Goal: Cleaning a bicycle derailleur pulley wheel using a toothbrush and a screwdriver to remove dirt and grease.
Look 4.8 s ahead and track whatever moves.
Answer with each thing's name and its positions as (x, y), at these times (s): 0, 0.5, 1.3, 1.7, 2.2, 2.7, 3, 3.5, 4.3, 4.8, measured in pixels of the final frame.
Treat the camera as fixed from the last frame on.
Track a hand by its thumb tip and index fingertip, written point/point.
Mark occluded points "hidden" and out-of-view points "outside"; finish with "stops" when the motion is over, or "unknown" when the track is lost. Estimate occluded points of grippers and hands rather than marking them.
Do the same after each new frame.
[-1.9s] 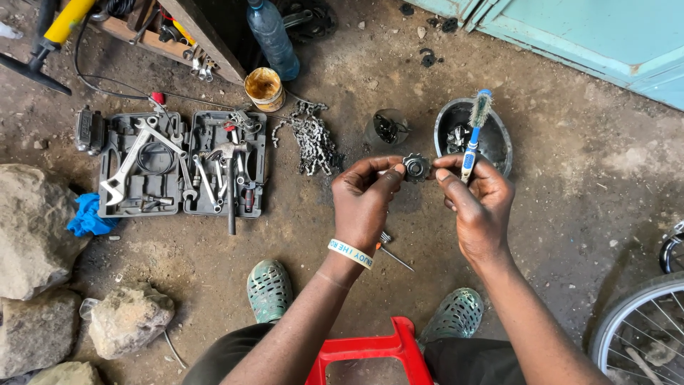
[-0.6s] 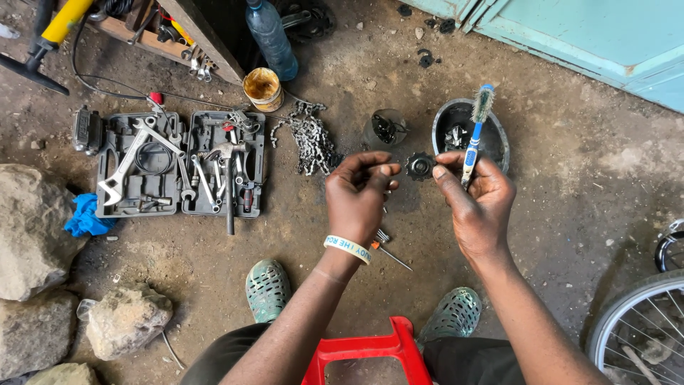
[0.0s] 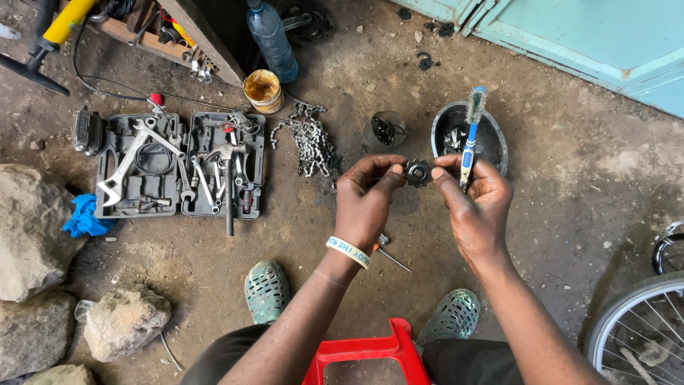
black pulley wheel: (418, 172) (407, 137) (389, 152) (376, 165) (384, 179) (383, 185) (379, 182) (377, 185) (377, 185) (382, 191)
blue toothbrush: (471, 140) (449, 130) (403, 136) (424, 126) (406, 182) (404, 180) (403, 181) (410, 183) (418, 187) (413, 180)
left hand: (400, 167)/(405, 159) (412, 137)/(408, 133) (389, 154)/(385, 152) (377, 166)/(376, 161) (390, 181)/(389, 173) (386, 183)/(383, 176) (381, 185)/(378, 177) (377, 189)/(375, 181) (374, 184)/(377, 180) (380, 189)/(385, 183)
right hand: (435, 171)/(438, 160) (445, 149)/(441, 152) (409, 147)/(408, 144) (428, 127)/(429, 128) (418, 191)/(411, 181) (415, 187)/(404, 177) (413, 188)/(404, 180) (419, 190)/(411, 181) (429, 189)/(423, 181) (426, 175)/(414, 173)

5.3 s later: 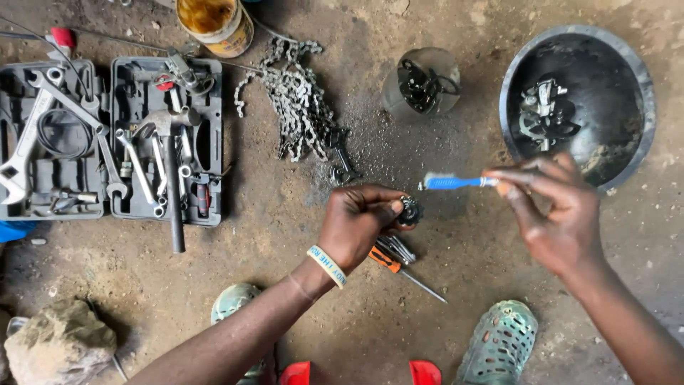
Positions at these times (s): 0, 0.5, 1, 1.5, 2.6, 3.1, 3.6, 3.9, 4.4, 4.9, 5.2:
blue toothbrush: (485, 182) (470, 200) (450, 200) (446, 199) (455, 199) (459, 194) (455, 203) (467, 197) (453, 223) (467, 208) (500, 186)
left hand: (402, 206)/(409, 198) (402, 197)/(407, 186) (401, 196)/(410, 183) (404, 196)/(406, 187) (408, 209)/(417, 195) (397, 222)/(410, 210) (402, 222)/(406, 212) (401, 223)/(402, 211) (398, 218)/(404, 205) (395, 215)/(401, 208) (397, 210)/(403, 203)
right hand: (504, 184)/(498, 172) (485, 211)/(479, 192) (465, 208)/(454, 194) (456, 211)/(449, 193) (474, 206)/(463, 192) (493, 190)/(468, 186) (482, 204)/(461, 192) (490, 200)/(473, 187) (473, 223)/(459, 211) (490, 207)/(475, 203) (513, 194)/(511, 180)

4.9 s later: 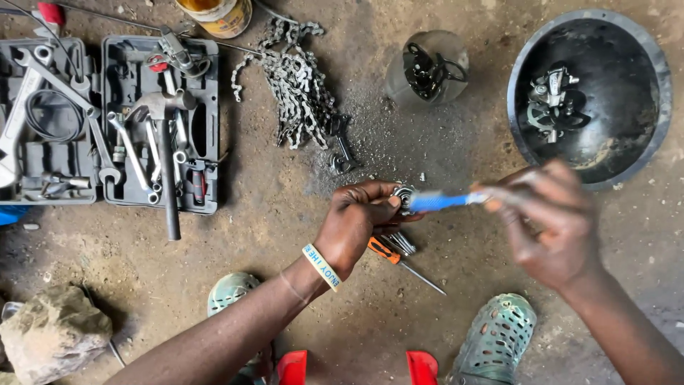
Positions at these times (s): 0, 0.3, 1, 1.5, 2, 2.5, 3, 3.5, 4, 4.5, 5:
black pulley wheel: (404, 200) (406, 198) (471, 218) (589, 201) (576, 168) (562, 150) stops
blue toothbrush: (472, 198) (508, 176) (489, 302) (563, 195) (610, 155) (477, 211) (394, 213) (410, 199) (464, 103) (426, 162) (432, 163)
red pulley wheel: (391, 216) (391, 216) (391, 216) (391, 216) (391, 216) (391, 216) (391, 216) (388, 212) (402, 179) (408, 183) (414, 188)
left hand: (398, 204)/(404, 197) (400, 199)/(406, 192) (393, 217)/(394, 190) (398, 222)/(390, 188) (380, 223)/(375, 212) (363, 219)/(361, 205) (358, 209)/(355, 203) (371, 210)/(367, 196) (396, 181)/(396, 181) (397, 185)/(404, 181) (394, 177)/(408, 181)
right hand: (497, 197)/(482, 193) (522, 184)/(520, 169) (490, 234)/(493, 229) (567, 186)/(573, 171) (577, 178)/(582, 168) (478, 220)/(476, 205) (402, 219)/(399, 205) (395, 218)/(397, 212) (463, 116)/(473, 114) (409, 179)/(411, 173) (419, 189)/(422, 184)

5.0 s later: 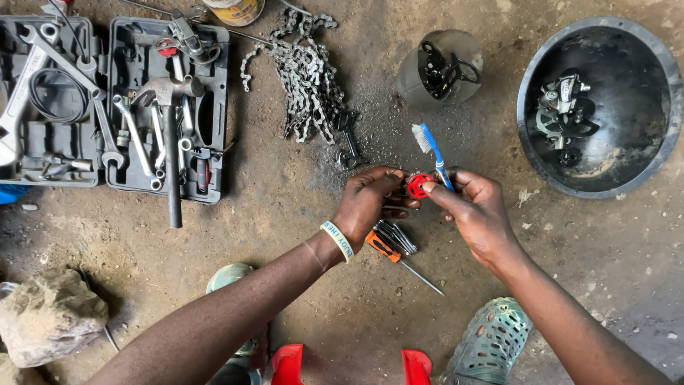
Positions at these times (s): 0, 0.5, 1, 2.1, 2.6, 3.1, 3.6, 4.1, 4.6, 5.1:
blue toothbrush: (439, 163) (448, 165) (423, 181) (443, 166) (445, 164) (449, 161) (447, 159) (434, 156) (458, 91) (431, 72)
red pulley wheel: (420, 186) (434, 182) (419, 191) (430, 189) (434, 187) (436, 185) (434, 182) (416, 177) (398, 173) (401, 183)
small metal washer: hidden (395, 196) hidden hidden (396, 212) stops
left hand: (400, 174)/(414, 179) (385, 166)/(420, 175) (417, 199)/(417, 191) (393, 188)/(407, 180) (384, 190)/(402, 177) (383, 201)/(398, 185) (405, 187)/(411, 169) (417, 181)/(418, 172) (398, 174)/(396, 171) (403, 193)/(398, 180)
right hand: (425, 188)/(428, 183) (437, 184)/(439, 173) (423, 199)/(426, 184) (434, 192)/(431, 183) (436, 191)/(437, 185) (440, 188)/(441, 182) (437, 186)/(437, 179) (436, 179)/(436, 169) (477, 108)/(471, 100) (438, 71)/(439, 81)

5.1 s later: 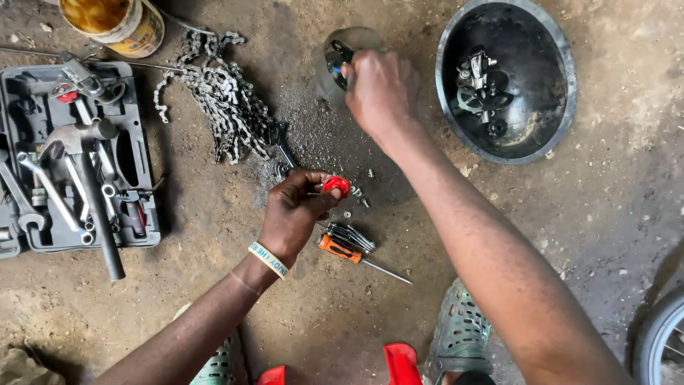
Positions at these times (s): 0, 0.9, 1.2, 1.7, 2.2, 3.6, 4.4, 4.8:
blue toothbrush: (344, 72) (377, 175) (328, 199) (345, 198) (358, 190) (376, 185) (324, 215) (331, 218)
red pulley wheel: (336, 187) (300, 186) (336, 189) (344, 197) (338, 194) (318, 194) (306, 213) (321, 197)
orange-handled screwdriver: (360, 259) (360, 259) (360, 259) (360, 259) (360, 259) (360, 259) (360, 259) (344, 251)
left hand: (340, 196)/(333, 184) (307, 194)/(301, 178) (340, 195)/(336, 180) (350, 195)/(345, 181) (347, 196)/(343, 182) (324, 196)/(324, 181) (313, 217)/(308, 202) (325, 201)/(319, 190)
right hand: (351, 70)/(355, 80) (413, 180)/(407, 169) (371, 196)/(366, 185) (379, 195)/(382, 188) (391, 186)/(392, 181) (405, 196)/(406, 179) (353, 230)/(355, 223) (346, 261)/(352, 250)

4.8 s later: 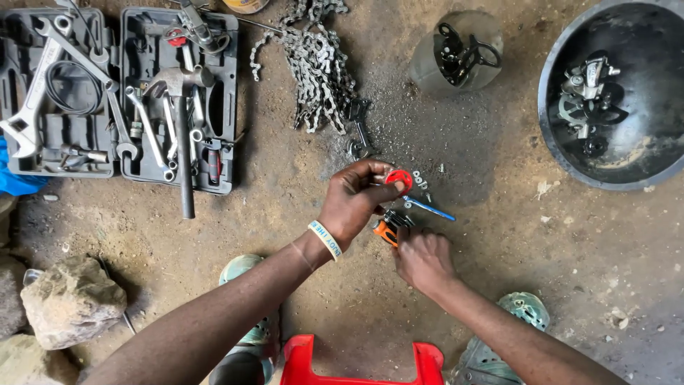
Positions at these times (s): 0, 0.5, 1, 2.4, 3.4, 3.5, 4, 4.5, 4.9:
red pulley wheel: (399, 182) (385, 168) (384, 159) (393, 144) (436, 177) (427, 159) (389, 179) (417, 217) (396, 204)
orange-handled screwdriver: (395, 242) (536, 190) (467, 193) (467, 213) (450, 223) (443, 210) (493, 171) (473, 200) (482, 195)
left hand: (402, 187)/(397, 175) (391, 170)/(393, 167) (388, 160)/(390, 159) (400, 144)/(399, 140) (443, 184)/(444, 182) (437, 160)/(437, 159) (387, 177)/(386, 181) (396, 207)/(422, 208) (372, 190)/(406, 194)
right hand: (395, 252)/(402, 243) (555, 187)/(560, 179) (503, 223)/(473, 202) (471, 222)/(454, 188) (444, 202)/(434, 206) (447, 197)/(424, 208) (478, 185)/(482, 155) (475, 223)/(471, 194) (477, 218)/(477, 189)

